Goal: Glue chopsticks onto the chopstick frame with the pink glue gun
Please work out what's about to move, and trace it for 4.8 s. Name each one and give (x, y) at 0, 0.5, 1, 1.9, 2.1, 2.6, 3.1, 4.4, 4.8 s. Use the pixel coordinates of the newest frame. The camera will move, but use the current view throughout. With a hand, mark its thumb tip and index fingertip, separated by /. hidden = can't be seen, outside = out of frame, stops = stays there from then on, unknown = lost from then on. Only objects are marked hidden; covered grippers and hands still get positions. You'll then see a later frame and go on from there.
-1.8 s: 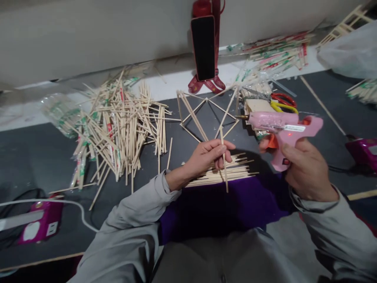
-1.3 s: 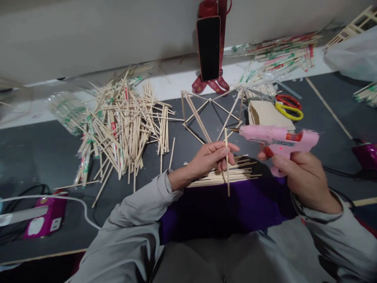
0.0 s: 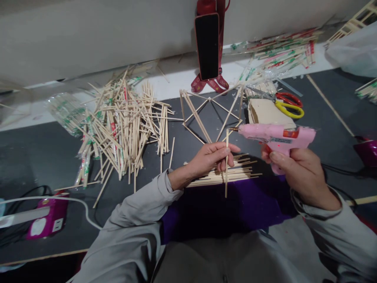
pink glue gun: (280, 138) (279, 141) (278, 139) (278, 138) (275, 140) (277, 138) (311, 120) (270, 127) (270, 130)
single wooden chopstick: (227, 163) (227, 163) (226, 162) (226, 162) (226, 162) (227, 163) (227, 162) (226, 159) (218, 147)
left hand: (234, 149)/(239, 153) (233, 148)/(238, 151) (233, 147)/(238, 151) (232, 147)/(238, 151) (232, 147)/(237, 150) (231, 147)/(238, 152) (232, 147)/(237, 151) (229, 145)/(236, 148) (216, 139)/(228, 140)
right hand: (268, 154)/(261, 155) (267, 157)/(260, 157) (266, 157)/(260, 156) (266, 155)/(260, 157) (264, 156)/(259, 157) (269, 153)/(264, 153) (317, 125)/(298, 124) (280, 142)/(279, 128) (225, 153)/(219, 152)

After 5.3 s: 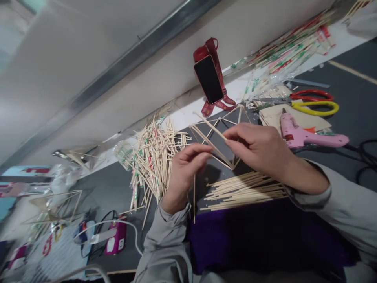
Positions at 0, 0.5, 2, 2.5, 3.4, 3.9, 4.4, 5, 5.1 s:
single wooden chopstick: (218, 132) (215, 129) (215, 134) (216, 135) (213, 136) stops
chopstick frame: (221, 139) (221, 139) (220, 134) (221, 134) (222, 129) (220, 126) (222, 127) (219, 125) (219, 125)
left hand: (208, 150)/(209, 146) (192, 132)/(186, 120) (195, 129)/(190, 122) stops
right hand: (228, 142)/(224, 147) (220, 135)/(220, 136) (222, 136)/(221, 140) (223, 137)/(221, 142) (221, 141)/(219, 145) stops

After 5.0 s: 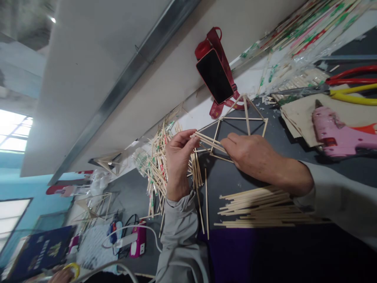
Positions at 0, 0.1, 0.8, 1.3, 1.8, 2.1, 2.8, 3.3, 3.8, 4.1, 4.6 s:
single wooden chopstick: (222, 145) (222, 145) (222, 152) (222, 155) (223, 158) (225, 155) stops
chopstick frame: (230, 130) (229, 131) (234, 139) (238, 141) stops
right hand: (233, 148)/(229, 151) (233, 148)/(229, 151) (229, 154)/(227, 157) (212, 144)/(209, 144) (205, 137)/(205, 140) (205, 133)/(202, 134) (202, 132)/(199, 137) (202, 132)/(199, 138) (201, 131)/(199, 137) (201, 131)/(198, 137) (205, 125)/(202, 135)

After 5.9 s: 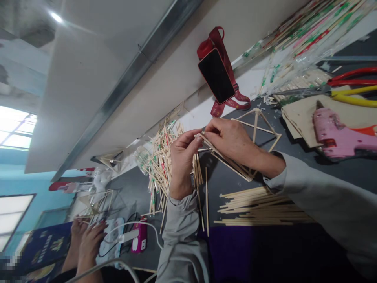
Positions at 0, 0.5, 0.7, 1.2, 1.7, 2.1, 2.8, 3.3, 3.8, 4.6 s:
right hand: (207, 133)/(207, 136) (206, 133)/(206, 136) (206, 134)/(205, 137) (207, 134)/(205, 138) (207, 135)/(203, 138) (206, 136)/(202, 139) (206, 135)/(202, 138) (207, 133)/(201, 136) (208, 132)/(204, 134) (221, 141)/(220, 142)

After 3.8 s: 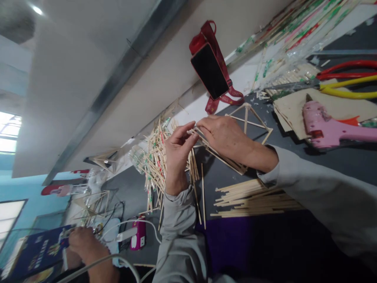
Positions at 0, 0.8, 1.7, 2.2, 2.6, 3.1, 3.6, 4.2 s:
single wooden chopstick: (219, 151) (221, 151) (233, 164) (252, 139) (264, 127) (254, 128) (224, 169) (220, 188)
chopstick frame: (230, 136) (233, 136) (232, 155) (235, 151) (240, 138) (237, 135) (226, 151) (226, 151)
left hand: (199, 134)/(193, 123) (197, 132)/(195, 122) (198, 146)/(201, 147) (231, 167)/(229, 170) (231, 166)/(234, 158) (226, 162)/(233, 159) (207, 178)/(212, 161) (224, 180)/(237, 180)
right hand: (202, 127)/(198, 130) (214, 136)/(214, 137) (264, 178)/(276, 179) (291, 191)/(303, 205) (310, 187)/(308, 198) (303, 189)/(302, 200) (265, 216)/(276, 221) (262, 190)/(266, 192)

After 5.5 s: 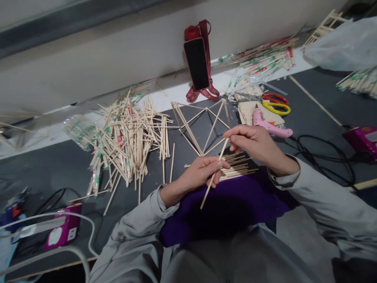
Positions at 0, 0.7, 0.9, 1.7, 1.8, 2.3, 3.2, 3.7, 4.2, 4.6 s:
pink glue gun: (265, 125) (265, 125) (265, 125) (265, 125) (265, 125) (262, 125) (318, 97) (307, 108) (244, 134) (219, 135)
single wooden chopstick: (214, 173) (215, 179) (215, 177) (217, 176) (218, 175) (246, 131) (247, 139) (231, 151) (202, 154) (194, 156)
left hand: (226, 162)/(230, 170) (230, 169)/(230, 180) (228, 166)/(229, 176) (229, 167)/(229, 175) (230, 166)/(230, 175) (253, 123)/(259, 126) (258, 123)/(261, 128) (245, 145)/(247, 150) (208, 145)/(217, 149) (196, 146)/(204, 150)
right hand: (229, 138)/(223, 138) (247, 132)/(240, 134) (278, 97)/(269, 94) (265, 102)/(265, 96) (270, 125)/(267, 114) (272, 133)/(268, 125) (312, 108)/(292, 106) (277, 143)/(272, 120) (251, 137)/(237, 132) (235, 140)/(226, 138)

